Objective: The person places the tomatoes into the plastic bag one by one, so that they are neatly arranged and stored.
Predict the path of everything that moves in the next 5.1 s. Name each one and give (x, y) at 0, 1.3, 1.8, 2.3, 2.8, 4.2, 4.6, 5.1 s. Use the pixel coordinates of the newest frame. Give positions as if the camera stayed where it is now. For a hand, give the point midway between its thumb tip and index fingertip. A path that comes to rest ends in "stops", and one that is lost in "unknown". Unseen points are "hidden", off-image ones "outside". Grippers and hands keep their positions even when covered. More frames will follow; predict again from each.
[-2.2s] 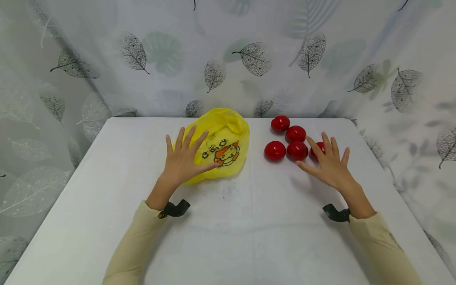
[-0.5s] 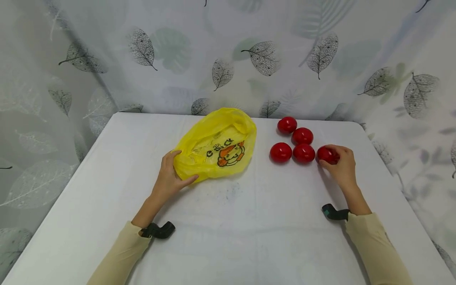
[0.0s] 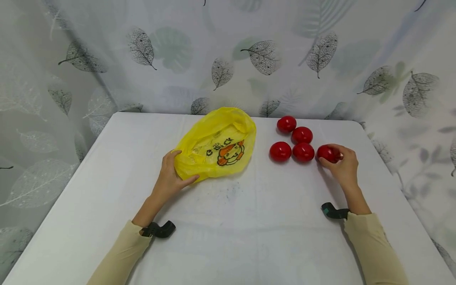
red tomato: (328, 154) (309, 142) (295, 141) (281, 140) (262, 144) (217, 159) stops
right hand: (328, 152) (311, 139) (298, 139) (283, 140) (263, 145) (216, 161) stops

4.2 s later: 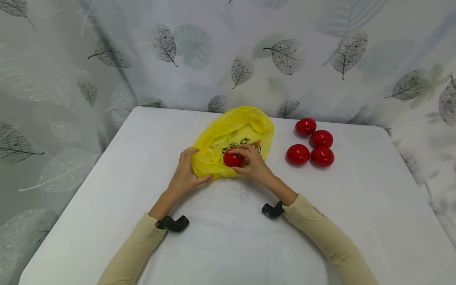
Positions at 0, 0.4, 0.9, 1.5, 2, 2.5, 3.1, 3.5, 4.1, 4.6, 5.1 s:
red tomato: (298, 154) (298, 154) (298, 154) (298, 154) (298, 154) (298, 154) (298, 153) (295, 154) (287, 153) (277, 150) (263, 149)
right hand: (233, 161) (232, 160) (236, 159) (250, 156) (265, 152) (286, 147) (290, 150) (288, 153) (281, 151) (273, 146) (259, 147)

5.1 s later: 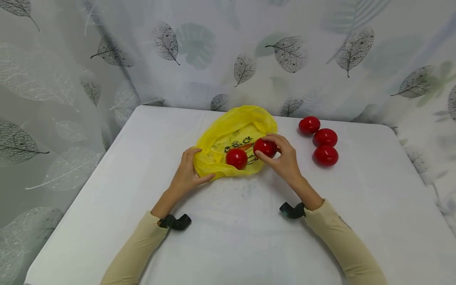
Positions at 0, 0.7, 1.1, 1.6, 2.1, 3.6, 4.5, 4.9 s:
red tomato: (265, 148) (243, 145) (231, 145) (217, 149) (214, 151) stops
right hand: (262, 146) (239, 145) (228, 145) (212, 148) (207, 150) (208, 153) (219, 153) (228, 151)

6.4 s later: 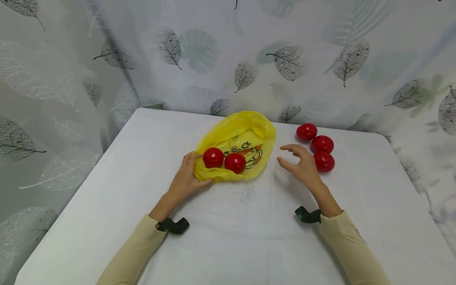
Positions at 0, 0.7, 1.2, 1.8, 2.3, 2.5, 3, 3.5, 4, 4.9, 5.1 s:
red tomato: (324, 162) (324, 162) (324, 162) (323, 162) (324, 161) (325, 160) (318, 157) (306, 151) (288, 143) (249, 140) (242, 139)
right hand: (282, 154) (315, 152) (324, 154) (325, 157) (326, 155) (327, 154) (321, 151) (309, 145) (290, 138) (249, 137) (242, 136)

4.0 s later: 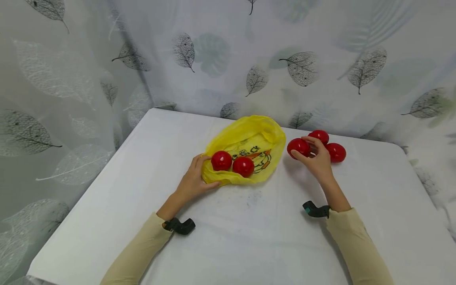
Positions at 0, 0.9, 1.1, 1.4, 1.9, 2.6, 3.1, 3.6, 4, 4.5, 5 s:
red tomato: (299, 149) (259, 144) (252, 143) (242, 145) (232, 145) stops
right hand: (301, 144) (259, 140) (252, 140) (241, 141) (230, 142) (229, 142) (231, 142) (237, 145) (239, 147) (247, 149) (259, 149)

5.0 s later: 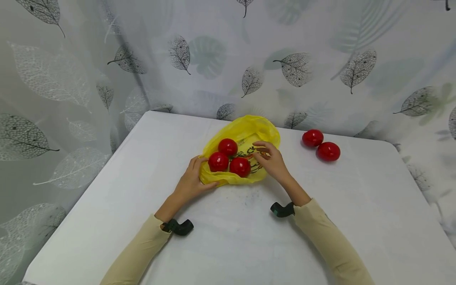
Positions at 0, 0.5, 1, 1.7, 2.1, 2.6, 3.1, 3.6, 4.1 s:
right hand: (255, 149) (272, 148) (289, 147) (316, 148) (331, 148) (338, 147) stops

